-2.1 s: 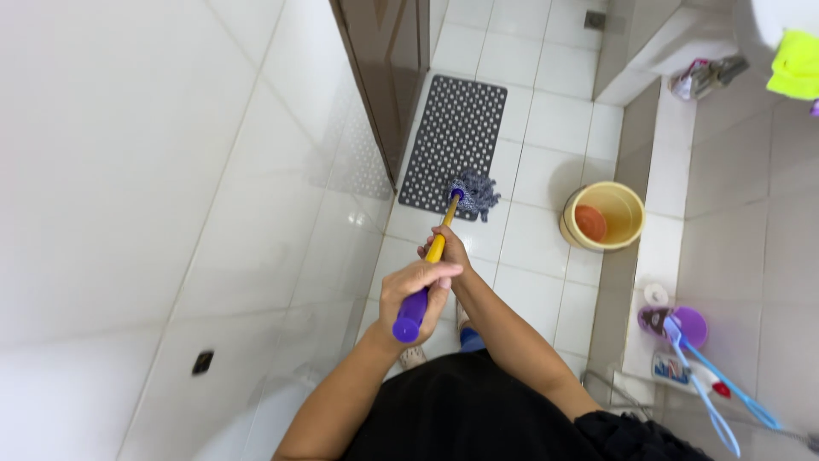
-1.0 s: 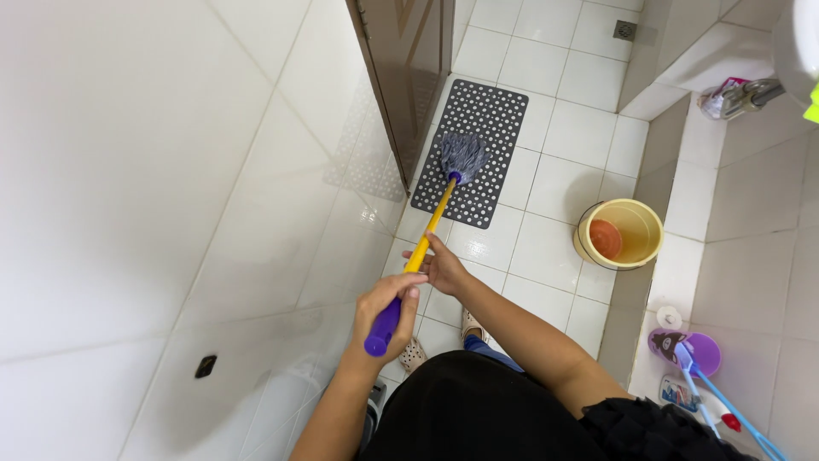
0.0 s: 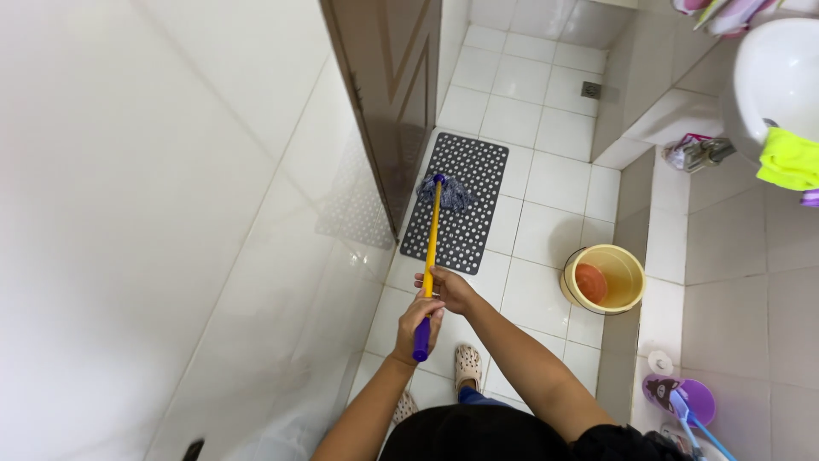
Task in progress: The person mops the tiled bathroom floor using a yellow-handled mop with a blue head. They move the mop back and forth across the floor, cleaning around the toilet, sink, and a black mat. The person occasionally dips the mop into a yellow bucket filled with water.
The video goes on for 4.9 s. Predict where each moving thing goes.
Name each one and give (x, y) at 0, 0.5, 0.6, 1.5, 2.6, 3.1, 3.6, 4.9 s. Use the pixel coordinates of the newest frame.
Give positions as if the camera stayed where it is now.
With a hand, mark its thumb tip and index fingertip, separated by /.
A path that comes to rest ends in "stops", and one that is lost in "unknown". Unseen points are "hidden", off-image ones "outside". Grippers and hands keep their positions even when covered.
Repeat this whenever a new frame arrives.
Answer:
yellow-handled mop with blue head: (433, 241) (433, 204) (430, 185) (423, 241) (410, 318) (475, 268) (505, 266) (562, 235)
left hand: (440, 311)/(442, 305) (447, 209)/(444, 192) (426, 186)/(424, 172) (422, 304)/(420, 296) (394, 443)/(399, 410) (479, 363)/(479, 339) (473, 303)/(476, 295) (577, 298)/(582, 278)
right hand: (433, 265)/(423, 269) (436, 205)/(421, 210) (426, 195)/(411, 194) (418, 274)/(406, 286) (393, 304)/(396, 307) (454, 265)/(457, 267) (475, 269)/(473, 272) (518, 271)/(533, 260)

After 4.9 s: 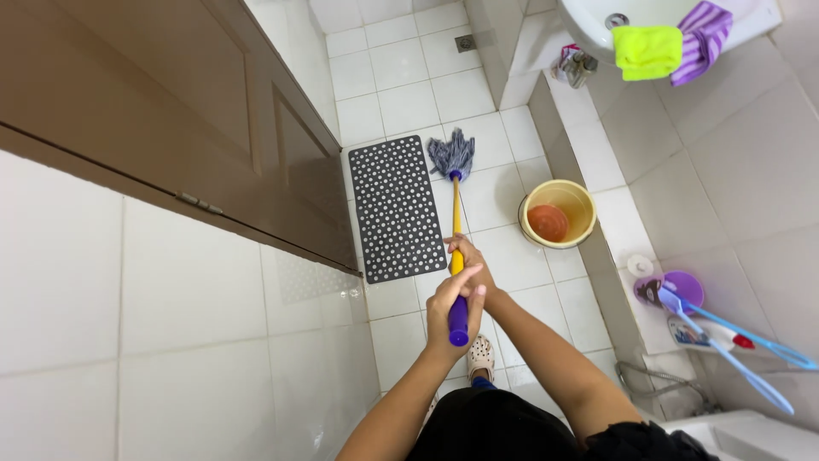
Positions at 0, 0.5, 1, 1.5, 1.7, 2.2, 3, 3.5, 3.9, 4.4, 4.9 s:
yellow-handled mop with blue head: (457, 224) (462, 319) (474, 276) (517, 198) (524, 198) (522, 212) (508, 257) (521, 284) (501, 274) (517, 268) (502, 263)
yellow plastic bucket: (558, 214) (558, 214) (558, 214) (558, 214) (558, 214) (558, 214) (570, 290) (587, 348) (584, 359) (588, 343) (588, 343)
left hand: (482, 288)/(478, 268) (448, 371)/(444, 360) (466, 371)/(464, 359) (525, 264)/(527, 253) (525, 254)/(525, 236) (505, 252)/(505, 220) (446, 261)/(475, 243) (463, 232)/(489, 232) (475, 206)/(487, 215) (430, 267)/(456, 231) (454, 277)/(465, 269)
right hand: (445, 269)/(453, 252) (426, 317)/(428, 307) (442, 296)/(437, 292) (483, 240)/(492, 237) (482, 230)/(497, 234) (472, 212)/(479, 229) (455, 229)/(457, 251) (464, 248)/(466, 252) (484, 270)/(494, 268) (503, 249)/(523, 235) (481, 271)/(499, 266)

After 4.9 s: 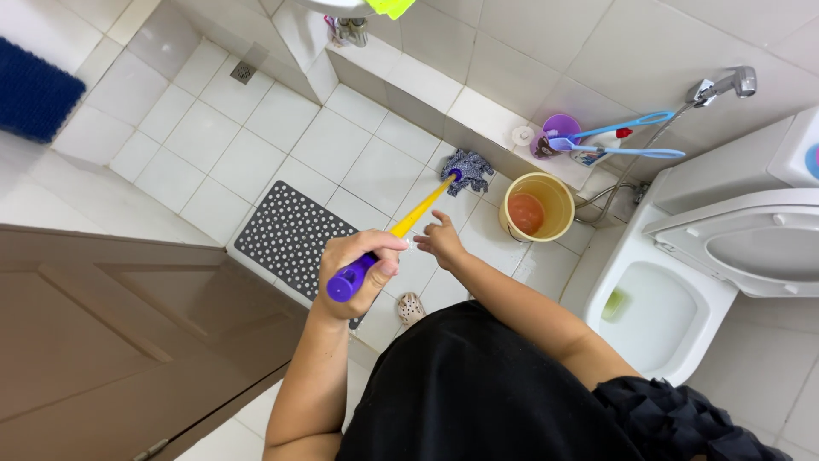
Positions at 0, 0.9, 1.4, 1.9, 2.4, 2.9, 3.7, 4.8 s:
yellow-handled mop with blue head: (416, 214) (426, 183) (379, 117) (408, 166) (404, 224) (409, 257) (369, 131) (376, 265)
left hand: (395, 259)/(398, 244) (450, 227)/(449, 226) (483, 143)/(474, 132) (507, 218)/(492, 204) (478, 315)/(460, 279) (429, 331)/(424, 328) (404, 161)/(403, 148) (407, 333)/(406, 326)
right hand: (423, 222)/(431, 205) (415, 200)/(413, 207) (379, 140)/(375, 147) (409, 190)/(410, 197) (398, 235)/(400, 243) (401, 258)/(401, 266) (389, 150)/(386, 170) (386, 294)/(389, 300)

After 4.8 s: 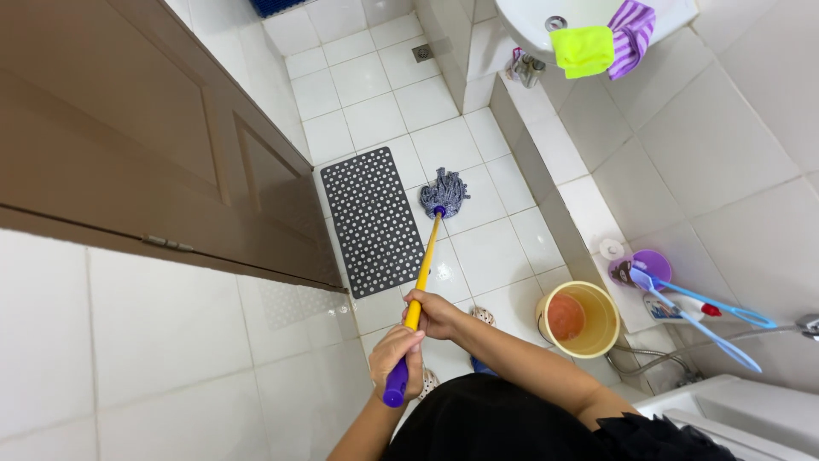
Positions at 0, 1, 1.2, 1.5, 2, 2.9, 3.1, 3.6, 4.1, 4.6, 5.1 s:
yellow-handled mop with blue head: (426, 265) (550, 137) (556, 145) (552, 172) (552, 237) (596, 247) (683, 221) (593, 149) (563, 137) outside outside
left hand: (417, 338)/(422, 331) (610, 181)/(624, 171) (609, 196)/(618, 192) (597, 242)/(605, 239) (566, 301)/(565, 298) (574, 206)/(575, 206) (659, 214)/(656, 209) outside unknown
right hand: (408, 294)/(406, 300) (567, 160)/(547, 161) (552, 166)/(546, 170) (536, 204)/(534, 211) (527, 288)/(521, 290) (545, 279)/(526, 281) (554, 252)/(532, 256) (586, 189)/(570, 194) (635, 155)/(613, 149) (696, 204)/(679, 190) (652, 212)/(636, 203)

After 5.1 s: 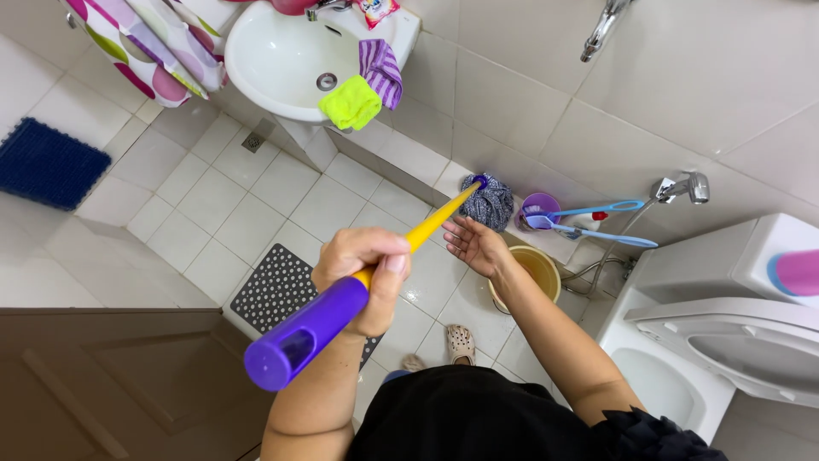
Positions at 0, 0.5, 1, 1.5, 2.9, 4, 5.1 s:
yellow-handled mop with blue head: (429, 227) (406, 267) (403, 240) (447, 190) (438, 179) (369, 325) (280, 364)
left hand: (398, 249)/(395, 239) (361, 350)/(366, 353) (409, 316)/(418, 312) (520, 244)/(527, 235) (511, 228)/(518, 221) (355, 440)/(354, 436) outside
right hand: (469, 220)/(454, 219) (426, 228)/(414, 241) (402, 211)/(400, 220) (434, 169)/(424, 184) (436, 198)/(445, 199) (384, 271)/(387, 278) (310, 319)/(301, 335)

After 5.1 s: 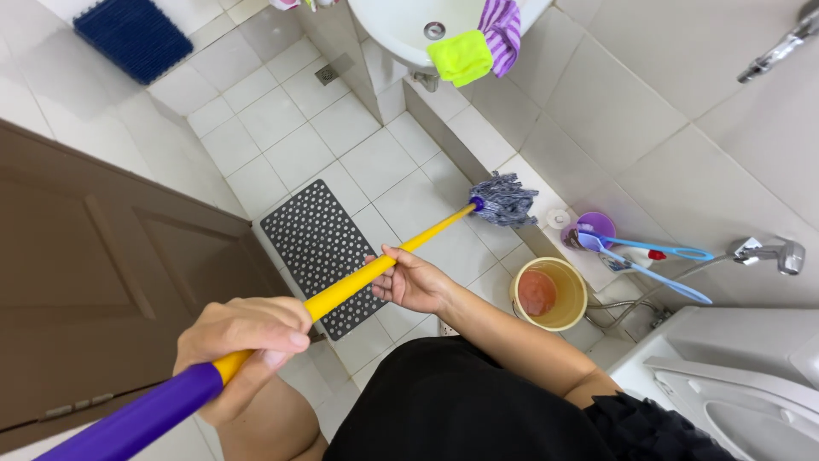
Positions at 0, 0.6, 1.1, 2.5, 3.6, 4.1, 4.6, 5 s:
yellow-handled mop with blue head: (377, 268) (369, 246) (337, 237) (214, 147) (181, 49) (176, 140) (162, 190) (173, 154)
left hand: (288, 340)/(297, 326) (368, 271)/(368, 248) (288, 229)/(288, 220) (229, 171)/(224, 162) (198, 68)/(196, 61) (188, 181)/(187, 176) (147, 213)/(134, 206) (172, 168)/(166, 158)
right hand: (388, 242)/(374, 254) (401, 257)/(387, 270) (359, 226)/(343, 243) (249, 181)/(259, 182) (222, 86)/(222, 101) (211, 181)/(211, 197) (202, 217)/(203, 226) (220, 186)/(225, 189)

